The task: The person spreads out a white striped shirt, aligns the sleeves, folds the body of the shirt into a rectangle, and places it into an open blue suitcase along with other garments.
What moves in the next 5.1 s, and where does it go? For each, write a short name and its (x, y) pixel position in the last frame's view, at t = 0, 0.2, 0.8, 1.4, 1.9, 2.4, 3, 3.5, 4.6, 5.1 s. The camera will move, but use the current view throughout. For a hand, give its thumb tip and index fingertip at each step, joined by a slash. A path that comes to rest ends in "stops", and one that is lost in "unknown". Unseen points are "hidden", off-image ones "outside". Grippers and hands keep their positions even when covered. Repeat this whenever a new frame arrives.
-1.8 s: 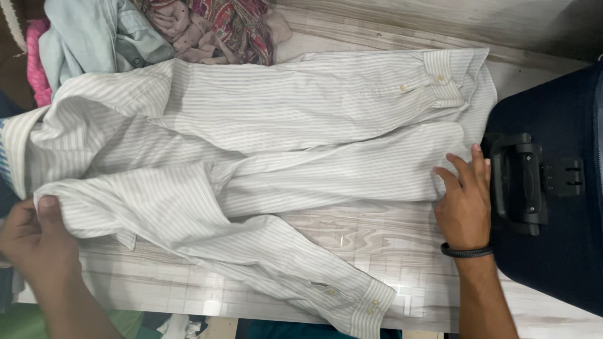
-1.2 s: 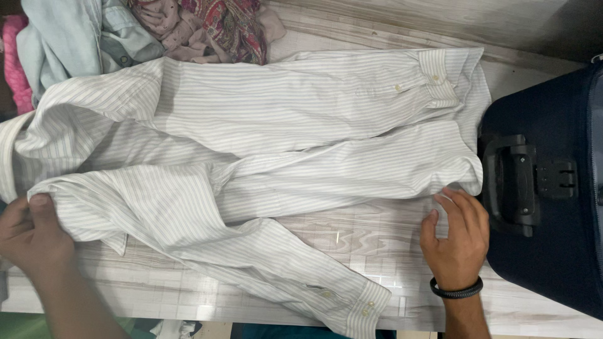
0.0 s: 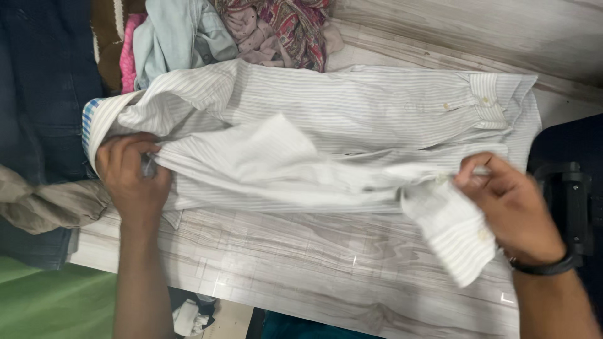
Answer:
white striped shirt: (306, 151) (306, 151) (304, 150) (302, 149) (297, 148) (299, 144) (293, 149) (279, 151) (236, 161) (235, 157)
left hand: (160, 158)/(156, 153) (158, 165)/(148, 161) (239, 197)/(236, 185) (148, 234)/(152, 218) (241, 180)/(243, 150) (208, 123)/(191, 92) (275, 170)/(263, 132) (397, 201)/(403, 190) (340, 181)/(322, 151) (337, 184)/(332, 166)
right hand: (456, 184)/(451, 181) (474, 117)/(466, 83) (510, 138)/(510, 100) (485, 157)/(485, 132) (365, 140)/(373, 98) (362, 166)/(374, 122) (405, 182)/(429, 152) (442, 224)/(424, 210) (354, 221)/(354, 192) (347, 236)/(339, 225)

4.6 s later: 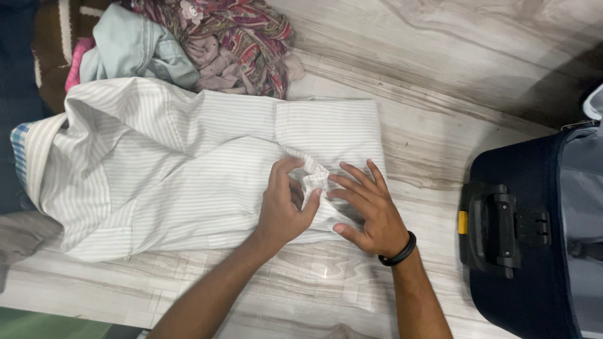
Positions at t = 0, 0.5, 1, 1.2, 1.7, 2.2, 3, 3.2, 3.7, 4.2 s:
white striped shirt: (212, 169) (212, 165) (222, 163) (223, 164) (220, 164) (244, 174) (361, 193) (352, 195) (303, 180) (274, 188)
left hand: (316, 192)/(299, 163) (313, 194)/(309, 177) (304, 194)/(313, 181) (304, 187)/(303, 184) (298, 178)/(288, 180) (333, 198)/(321, 156) (313, 207)/(319, 190) (268, 179)/(288, 182) (277, 196)/(272, 187) (215, 206)/(211, 175)
right hand: (328, 230)/(329, 203) (322, 246)/(314, 235) (335, 220)/(331, 197) (330, 217)/(330, 204) (373, 184)/(397, 162) (397, 190)/(404, 186) (483, 218)/(502, 215) (431, 209)/(451, 194) (321, 223)/(327, 199) (301, 220)/(306, 193)

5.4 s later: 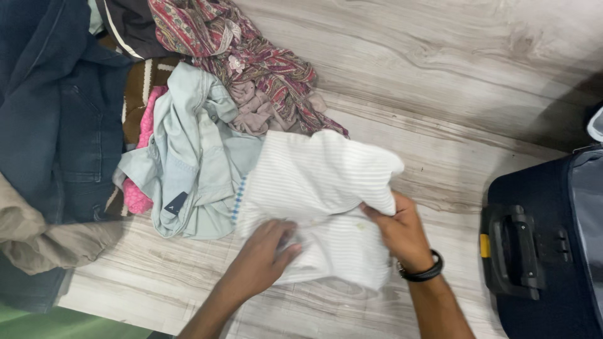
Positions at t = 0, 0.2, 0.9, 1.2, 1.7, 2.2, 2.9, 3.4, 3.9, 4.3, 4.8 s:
white striped shirt: (320, 207) (369, 175) (343, 226) (344, 223) (348, 225) (342, 226) (347, 241) outside outside (597, 265) (570, 259)
left hand: (298, 249)/(294, 229) (303, 175)/(340, 183) (286, 197)/(264, 168) (288, 183)/(275, 158) (327, 192)/(333, 184) (338, 206)/(340, 180) (310, 216)/(302, 210) outside outside (599, 240)/outside (517, 260)/(518, 231)
right hand: (361, 206)/(356, 192) (418, 231)/(388, 206) (364, 237)/(366, 217) (385, 185)/(405, 159) (387, 201)/(385, 192) (363, 213)/(366, 203) (370, 233)/(370, 212) unknown

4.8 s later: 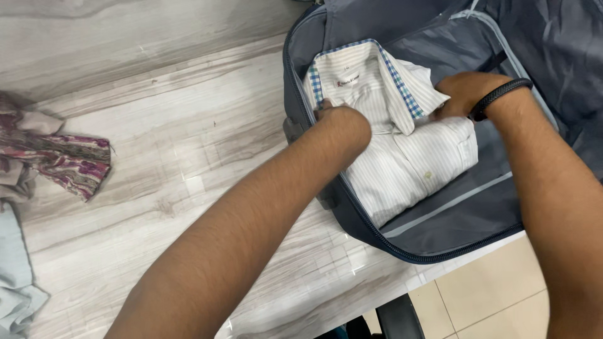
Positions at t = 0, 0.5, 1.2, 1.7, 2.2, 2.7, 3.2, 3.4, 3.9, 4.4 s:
white striped shirt: (396, 137) (398, 145) (385, 175) outside stops
light blue denim shirt: (17, 278) (17, 278) (17, 278) (17, 278) (17, 278) (17, 278) outside outside (122, 251) (163, 241)
left hand: (352, 169)/(351, 132) (347, 156)/(348, 109) (394, 163)/(347, 150) (335, 179)/(316, 132) (142, 216)/(114, 175) outside outside outside outside outside
right hand: (434, 116)/(437, 98) (404, 142)/(397, 108) (416, 139)/(401, 99) unknown

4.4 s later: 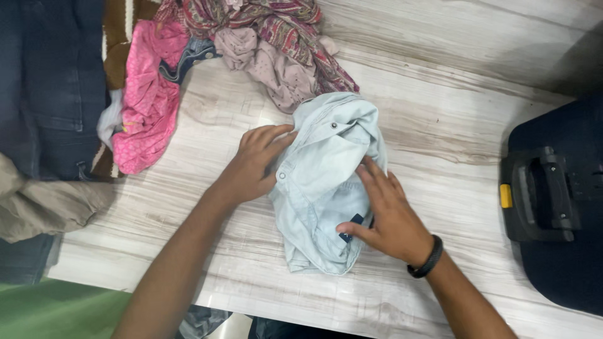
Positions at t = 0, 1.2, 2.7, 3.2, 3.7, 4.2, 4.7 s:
light blue denim shirt: (325, 179) (403, 181) (360, 146) (368, 150) (363, 148) (365, 155) (362, 170)
red paisley garment: (278, 24) (242, 9) outside stops
dusty pink garment: (269, 68) (233, 71) (272, 47) stops
left hand: (277, 171)/(294, 132) (288, 96)/(281, 75) (334, 98)/(324, 109) (364, 87)/(375, 76) (347, 135)/(365, 102) (355, 100)/(381, 80) (235, 55)/(246, 73)
right hand: (338, 228)/(360, 162) (416, 198)/(427, 174) (433, 142)/(447, 133) (406, 168)/(428, 132) (441, 141)/(460, 134) (440, 163)/(449, 145) (492, 199)/(500, 164)

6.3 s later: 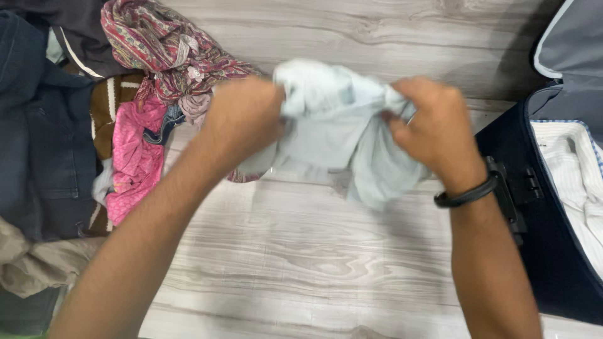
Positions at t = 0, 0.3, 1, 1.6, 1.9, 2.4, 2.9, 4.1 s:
light blue denim shirt: (334, 127) (367, 60) (322, 177) (330, 171) (330, 170) (338, 194) (328, 194) (329, 214)
left hand: (282, 127)/(271, 108) (248, 76)/outside (184, 165)/(193, 145) (158, 122)/(153, 114) (138, 113)/(141, 119) (156, 184)/(160, 170) (233, 170)/(245, 166) (286, 208)/(286, 195)
right hand: (378, 112)/(388, 89) (451, 99)/(491, 35) (448, 185)/(429, 179) (541, 115)/(544, 132) (536, 112)/(531, 112) (564, 167)/(564, 148) (444, 179)/(437, 171) (431, 213)/(422, 214)

